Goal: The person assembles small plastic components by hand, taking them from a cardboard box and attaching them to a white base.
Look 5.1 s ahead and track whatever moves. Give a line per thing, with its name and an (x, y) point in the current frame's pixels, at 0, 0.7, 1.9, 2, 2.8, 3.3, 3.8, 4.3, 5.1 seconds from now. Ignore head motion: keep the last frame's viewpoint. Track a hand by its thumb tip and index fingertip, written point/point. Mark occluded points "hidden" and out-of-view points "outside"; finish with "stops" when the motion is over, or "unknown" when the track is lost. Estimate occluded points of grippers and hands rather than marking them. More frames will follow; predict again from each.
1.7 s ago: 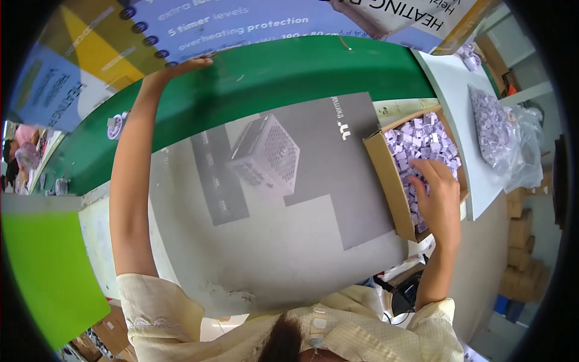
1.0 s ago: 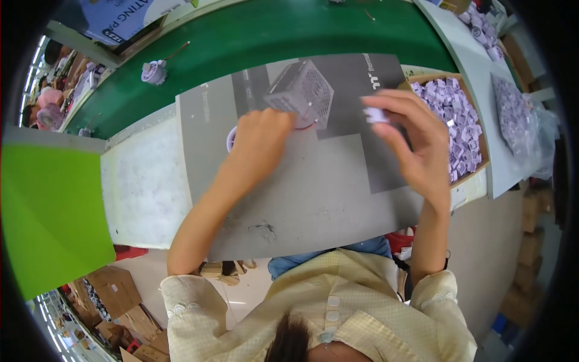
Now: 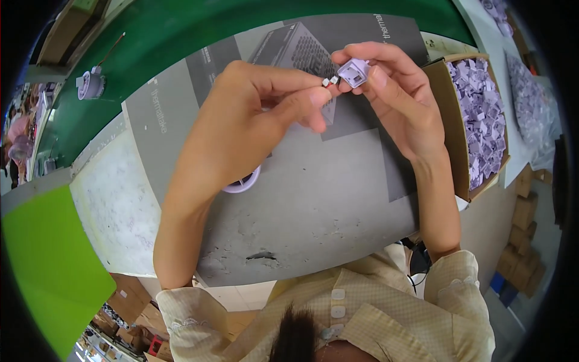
round lilac fan housing with wires: (239, 172) hidden (240, 177) (239, 172) (237, 145) (238, 148) (254, 159) (274, 129) (293, 130)
small lilac plastic connector: (354, 73) (342, 79) (337, 93) (330, 105) (322, 110) (305, 129) (299, 138) (310, 118) (347, 102)
left hand: (324, 97)/(326, 99) (327, 97)/(325, 92) (311, 112)/(301, 73) (319, 119)/(303, 76) (261, 137)/(264, 134) (276, 146)/(274, 141) (246, 174)/(255, 125) (276, 156)/(278, 100) (314, 190)/(302, 98)
right hand: (374, 80)/(349, 43) (349, 94)/(331, 65) (341, 107)/(332, 80) (337, 116)/(328, 89) (333, 120)/(326, 100) (318, 137)/(310, 120) (310, 142)/(303, 129) (319, 129)/(309, 104) (352, 117)/(353, 92)

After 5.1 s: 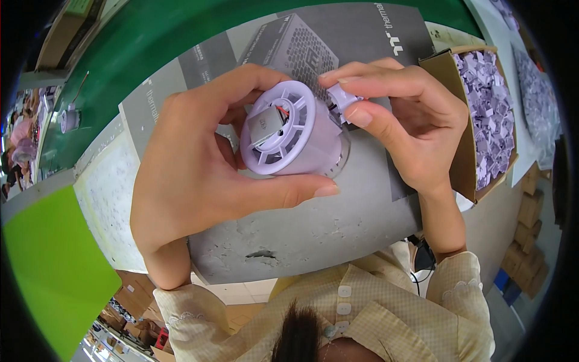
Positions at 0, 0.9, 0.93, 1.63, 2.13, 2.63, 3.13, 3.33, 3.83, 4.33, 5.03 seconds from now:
round lilac fan housing with wires: (285, 129) (301, 131) (302, 134) (323, 120) (326, 117) (326, 126) (222, 338) (232, 335) (220, 269) (216, 269) (219, 280)
small lilac plastic connector: (343, 98) (369, 115) (374, 119) (397, 106) (401, 101) (394, 124) (238, 332) (230, 324) (211, 255) (208, 254) (217, 265)
left hand: (308, 192)/(295, 94) (320, 201)/(298, 74) (320, 203)/(300, 73) (355, 205)/(328, 59) (361, 202)/(331, 54) (362, 203)/(345, 55) outside/(188, 327) (253, 345)/(217, 318) (236, 259)/(211, 254) (231, 258)/(203, 255) (235, 273)/(210, 264)
right hand: (349, 114)/(348, 86) (366, 144)/(375, 110) (368, 148)/(376, 113) (397, 139)/(403, 107) (416, 134)/(414, 99) (381, 144)/(403, 115) (246, 340)/(226, 357) (237, 326)/(222, 324) (219, 250)/(213, 242) (232, 241)/(232, 236) (233, 266)/(228, 259)

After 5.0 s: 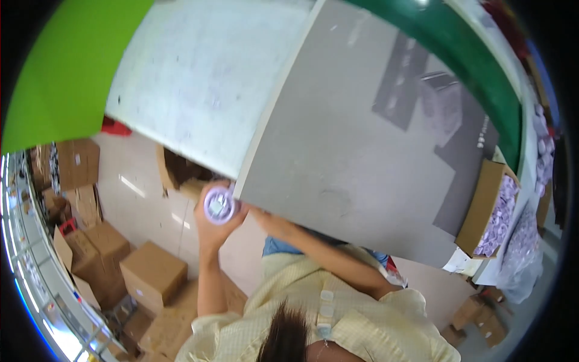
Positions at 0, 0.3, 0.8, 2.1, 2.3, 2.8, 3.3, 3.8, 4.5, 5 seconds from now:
round lilac fan housing with wires: (220, 205) (192, 261) outside outside stops
small lilac plastic connector: (233, 188) (221, 257) outside outside stops
round lilac fan housing with wires: hidden hidden outside (385, 102) (387, 103) (393, 105) (399, 104) (404, 107) stops
small lilac plastic connector: hidden hidden hidden hidden (485, 181) (459, 120) (463, 121) (462, 118) (451, 123) (443, 125)
left hand: (245, 209)/(225, 183) (224, 284)/(216, 241) outside (375, 119)/(383, 108) (397, 114)/(393, 109) (435, 119)/(429, 132) (449, 106)/(441, 110) (444, 123)/(436, 129) (450, 125)/(440, 133) (439, 133)/(433, 123)
right hand: (245, 202)/(242, 192) (255, 267)/(244, 262) (487, 226)/(501, 207) (495, 216)/(505, 200) (478, 189)/(492, 169) (455, 130)/(461, 107) (472, 128)/(462, 104) (470, 127)/(461, 103) (447, 130)/(456, 109) (441, 135)/(448, 114)

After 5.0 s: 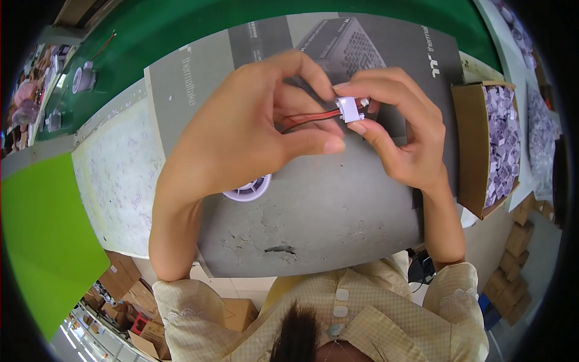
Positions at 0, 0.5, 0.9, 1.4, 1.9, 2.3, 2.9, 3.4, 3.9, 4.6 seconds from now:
round lilac fan housing with wires: (245, 178) (260, 168) (270, 161) (280, 154) (306, 112) (333, 88) (359, 83) (387, 84) hidden (100, 58)
small lilac plastic connector: (350, 110) (341, 113) (322, 127) (312, 141) (361, 112) (376, 93) (404, 90) (434, 94) hidden (112, 45)
left hand: (339, 137)/(325, 128) (290, 124)/(274, 103) (292, 146)/(292, 123) (260, 179)/(283, 123) (286, 173)/(297, 74) (332, 154)/(304, 61) (357, 174)/(323, 51) (362, 163)/(358, 43) (204, 73)/(174, 5) (115, 65)/(108, 44)
right hand: (356, 123)/(346, 91) (354, 123)/(343, 100) (335, 130)/(323, 111) (325, 149)/(309, 125) (359, 128)/(367, 90) (368, 117)/(375, 89) (390, 115)/(396, 87) (400, 120)/(410, 88) (368, 106)/(366, 62) (347, 120)/(335, 98)

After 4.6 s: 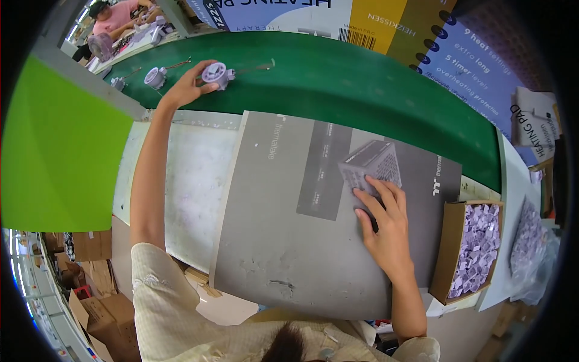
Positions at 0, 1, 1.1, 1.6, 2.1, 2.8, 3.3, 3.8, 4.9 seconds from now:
round lilac fan housing with wires: (215, 75) (199, 98) stops
small lilac plastic connector: (231, 74) (212, 100) stops
small lilac plastic connector: hidden hidden hidden hidden hidden hidden hidden (368, 216) (363, 205)
left hand: (215, 85)/(215, 62) (416, 190)/(417, 170) (414, 198)/(418, 177) (417, 205)/(420, 183) (412, 187)/(407, 152) (281, 182)/(276, 145) (311, 211)/(317, 177) (349, 200)/(348, 179) (351, 210)/(360, 203)
right hand: (364, 211)/(362, 194) (478, 247)/(487, 231) (472, 251)/(479, 238) (468, 260)/(473, 244) (468, 265)/(471, 247) (466, 261)/(470, 241) (474, 263)/(478, 245) (364, 230)/(367, 207) (372, 208)/(371, 184)

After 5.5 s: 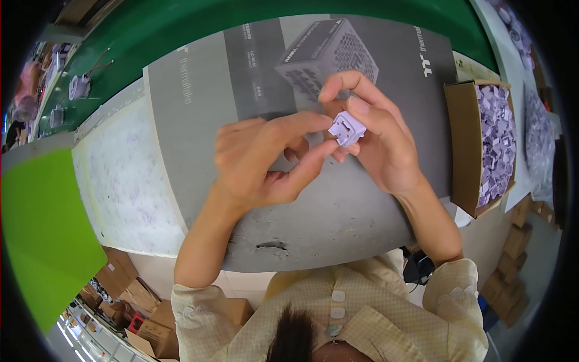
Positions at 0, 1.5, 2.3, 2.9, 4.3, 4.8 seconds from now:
small lilac plastic connector: (347, 129) (337, 116) (337, 114) (334, 93) (345, 72) (345, 75)
left hand: (316, 141)/(313, 121) (323, 129)/(318, 103) (325, 119)/(328, 125) (324, 101)/(321, 103) (336, 88)/(344, 88) (342, 89)/(344, 95)
right hand: (357, 100)/(323, 100) (345, 107)/(338, 95) (337, 114)/(332, 99) (335, 92)/(327, 81) (349, 69)/(347, 63) (352, 66)/(345, 68)

